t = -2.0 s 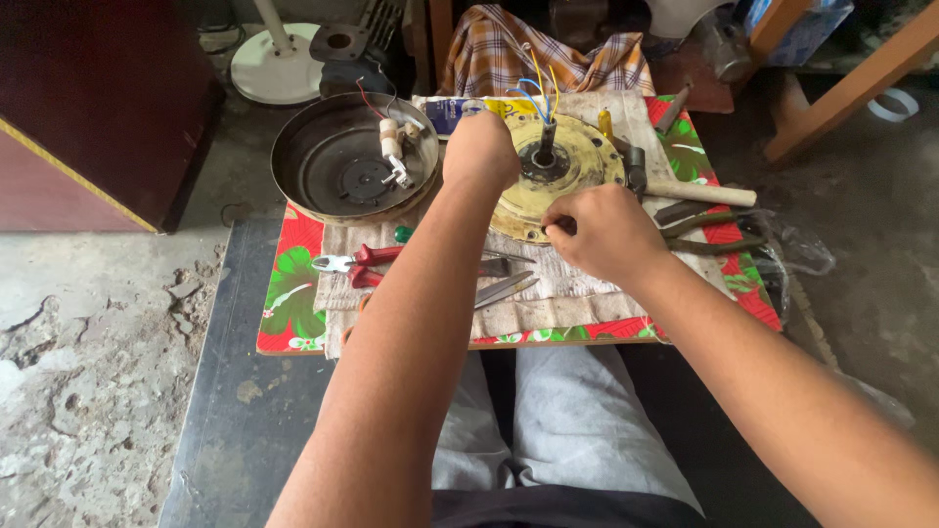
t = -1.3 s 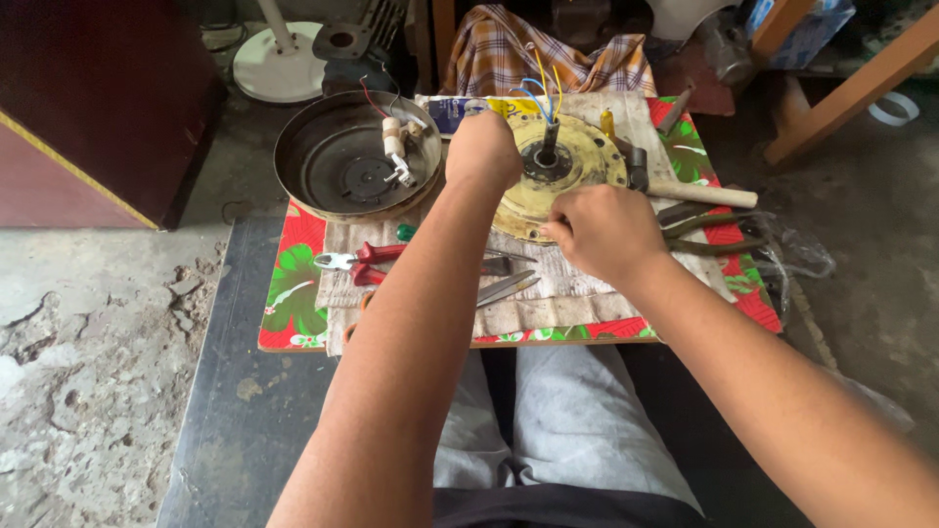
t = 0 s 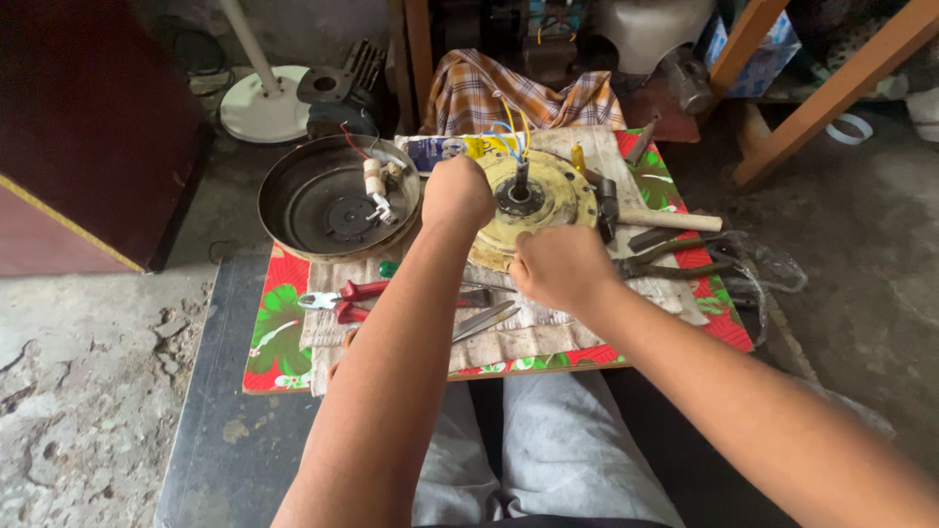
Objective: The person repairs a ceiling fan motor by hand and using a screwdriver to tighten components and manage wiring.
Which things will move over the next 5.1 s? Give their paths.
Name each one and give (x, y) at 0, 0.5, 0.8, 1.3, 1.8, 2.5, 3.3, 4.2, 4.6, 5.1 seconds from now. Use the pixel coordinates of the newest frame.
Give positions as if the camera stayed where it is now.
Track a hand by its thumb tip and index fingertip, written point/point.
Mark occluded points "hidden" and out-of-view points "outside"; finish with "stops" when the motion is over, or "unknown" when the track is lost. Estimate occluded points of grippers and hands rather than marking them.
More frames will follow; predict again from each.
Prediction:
left hand: (477, 199)/(479, 190) (478, 199)/(485, 194) (484, 204)/(487, 200) (489, 215)/(485, 202) (491, 216)/(486, 204) (491, 215)/(485, 205) (491, 217)/(486, 203) (488, 218)/(485, 207) (480, 206)/(474, 199) (499, 207)/(498, 203)
right hand: (517, 255)/(534, 258) (529, 255)/(511, 242) (530, 264)/(524, 255) (528, 269)/(528, 257) (524, 278)/(530, 260) (532, 270)/(533, 257) (540, 269)/(529, 246) (538, 254)/(552, 243) (585, 201)/(585, 189) (594, 200)/(592, 207)

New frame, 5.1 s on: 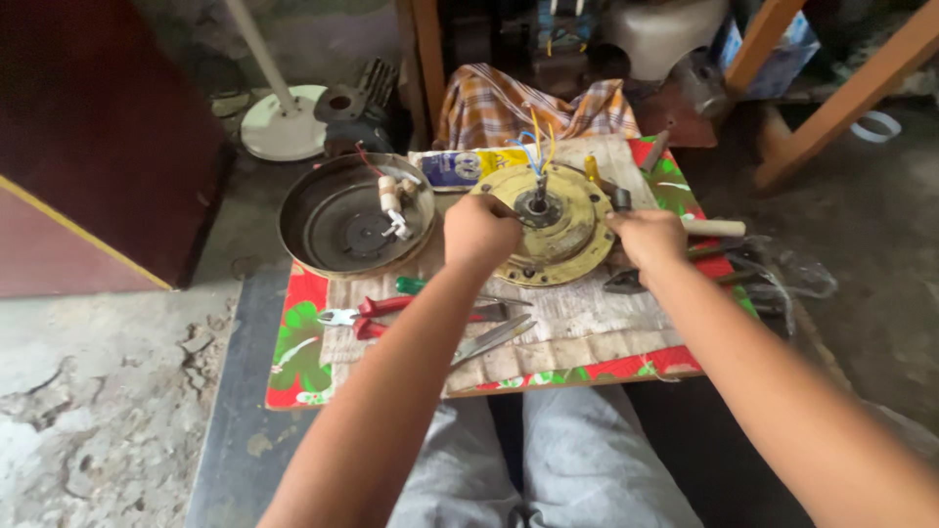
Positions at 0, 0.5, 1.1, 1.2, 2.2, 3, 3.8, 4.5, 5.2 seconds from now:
left hand: (511, 223)/(510, 220) (526, 218)/(521, 217) (532, 214)/(526, 209) (563, 219)/(555, 212) (546, 258)/(514, 225) (548, 257)/(517, 218) (545, 259)/(514, 223) (544, 274)/(514, 229) (551, 265)/(518, 203)
right hand: (607, 214)/(606, 221) (618, 220)/(612, 232) (605, 250)/(618, 251) (576, 237)/(573, 206) (594, 252)/(596, 235) (594, 262)/(603, 243) (588, 258)/(610, 260) (586, 274)/(604, 281) (596, 270)/(613, 275)

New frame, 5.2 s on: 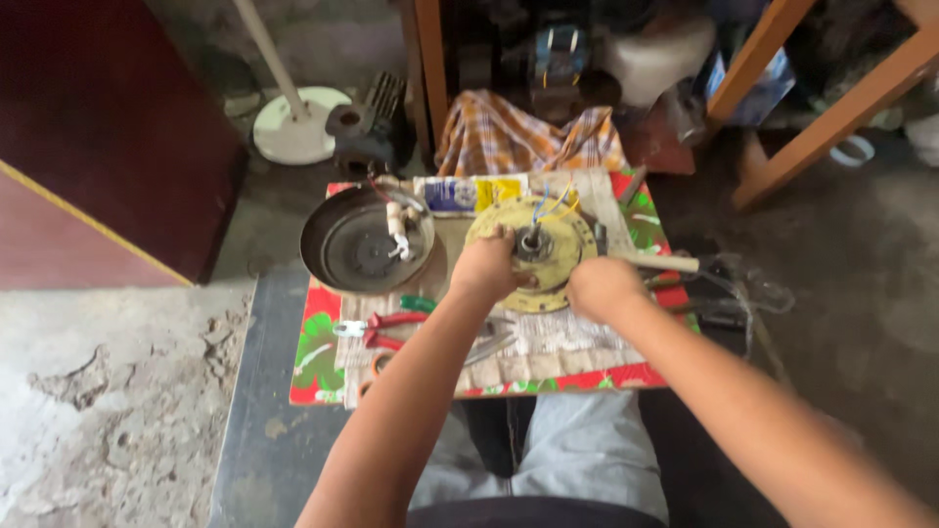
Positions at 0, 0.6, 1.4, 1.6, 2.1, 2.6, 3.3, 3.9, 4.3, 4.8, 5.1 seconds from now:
green-handled screwdriver: (428, 305) (428, 305) (428, 305) (428, 305) (470, 322) (463, 320) (557, 242) (632, 218) (601, 231) stops
left hand: (533, 285)/(508, 229) (537, 280)/(512, 220) (535, 281)/(508, 224) (529, 276)/(506, 226) (452, 316)/(458, 303) (453, 325)/(460, 301) (562, 237)/(562, 215) (530, 312)/(519, 241) stops
right hand: (573, 290)/(588, 295) (577, 279)/(590, 280) (574, 284)/(578, 274) (574, 277)/(582, 273) (573, 280)/(590, 280) (571, 281)/(591, 284) (550, 274)/(555, 235) (634, 227)/(643, 184) (616, 235)/(620, 183) (615, 240)/(621, 184) (603, 233)/(611, 183)

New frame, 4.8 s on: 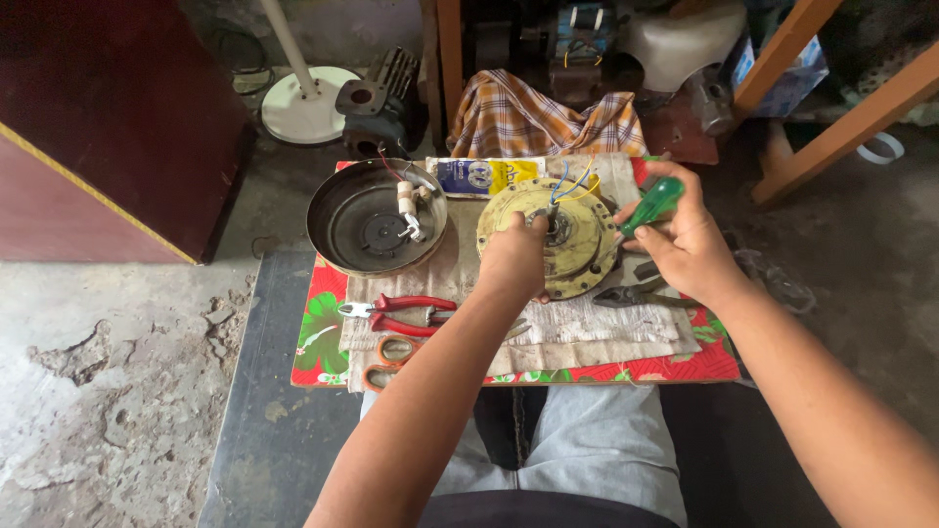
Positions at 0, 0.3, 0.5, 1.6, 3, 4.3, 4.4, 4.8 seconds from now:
left hand: (541, 301)/(540, 230) (543, 302)/(541, 229) (544, 303)/(540, 230) (626, 239)/(620, 221) (634, 242)/(629, 201) (641, 240)/(615, 189) (629, 233)/(613, 184) (640, 245)/(613, 191)
right hand: (640, 229)/(650, 170) (629, 222)/(642, 168) (630, 215)/(650, 149) (649, 214)/(661, 131) (627, 210)/(640, 179) (622, 208)/(656, 188) (623, 205)/(644, 174) (614, 212)/(638, 187)

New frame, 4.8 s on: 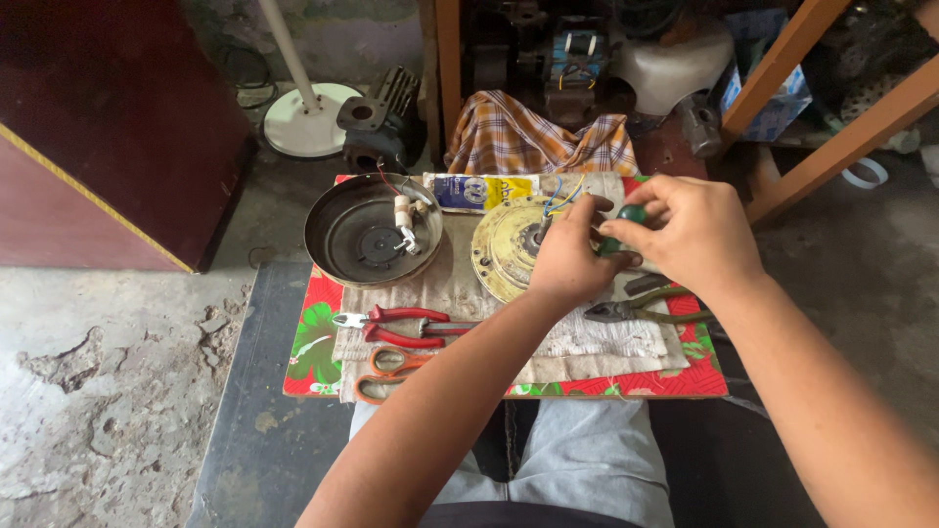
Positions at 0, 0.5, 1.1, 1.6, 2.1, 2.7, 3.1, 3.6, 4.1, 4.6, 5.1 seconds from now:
green-handled screwdriver: (613, 238) (613, 235) (625, 240) (644, 243) (648, 242) (624, 231) (597, 253) (582, 258) (573, 256) (574, 255) (567, 258)
left hand: (633, 260)/(607, 207) (618, 255)/(603, 195) (574, 241)/(586, 215) (500, 255)/(487, 258) (481, 245)/(475, 243) (516, 290)/(519, 308) (518, 295)/(500, 208) (538, 312)/(533, 230) stops
right hand: (608, 227)/(630, 203) (613, 232)/(610, 205) (623, 234)/(623, 201) (651, 222)/(653, 196) (655, 227)/(656, 203) (632, 211)/(636, 182) (610, 247)/(599, 215) (584, 253)/(582, 214) (579, 253)/(570, 226) (580, 250)/(572, 226) (554, 259)/(569, 228)

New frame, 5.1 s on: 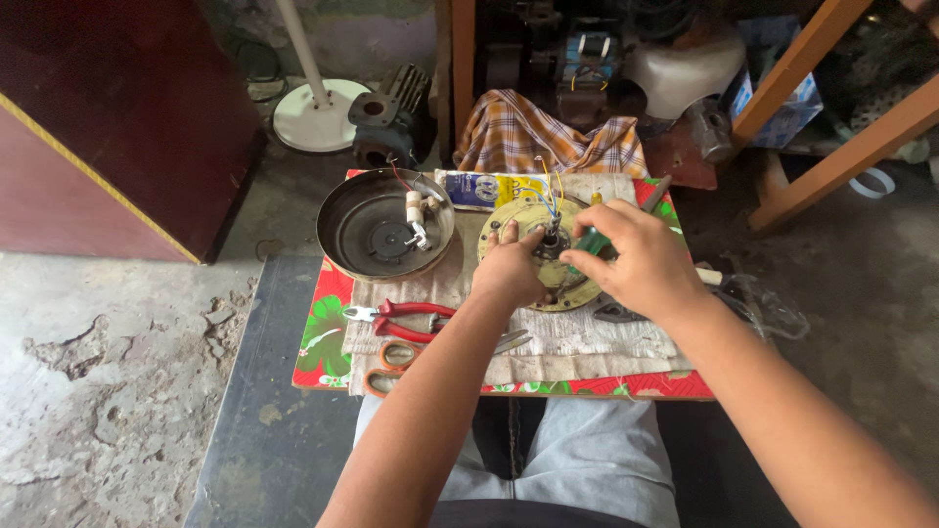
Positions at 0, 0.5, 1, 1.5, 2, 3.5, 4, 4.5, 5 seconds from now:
left hand: (546, 306)/(541, 226) (546, 302)/(543, 226) (546, 306)/(544, 227) (546, 306)/(542, 227) (545, 308)/(540, 229) (546, 307)/(541, 235) (564, 243)/(555, 222) (568, 236)/(546, 222) (567, 262)/(543, 218)
right hand: (568, 257)/(584, 227) (567, 255)/(590, 232) (566, 257)/(575, 228) (572, 264)/(574, 232) (560, 271)/(565, 238) (576, 245)/(590, 210) (592, 260)/(613, 226) (580, 264)/(593, 233) (573, 267)/(572, 227)

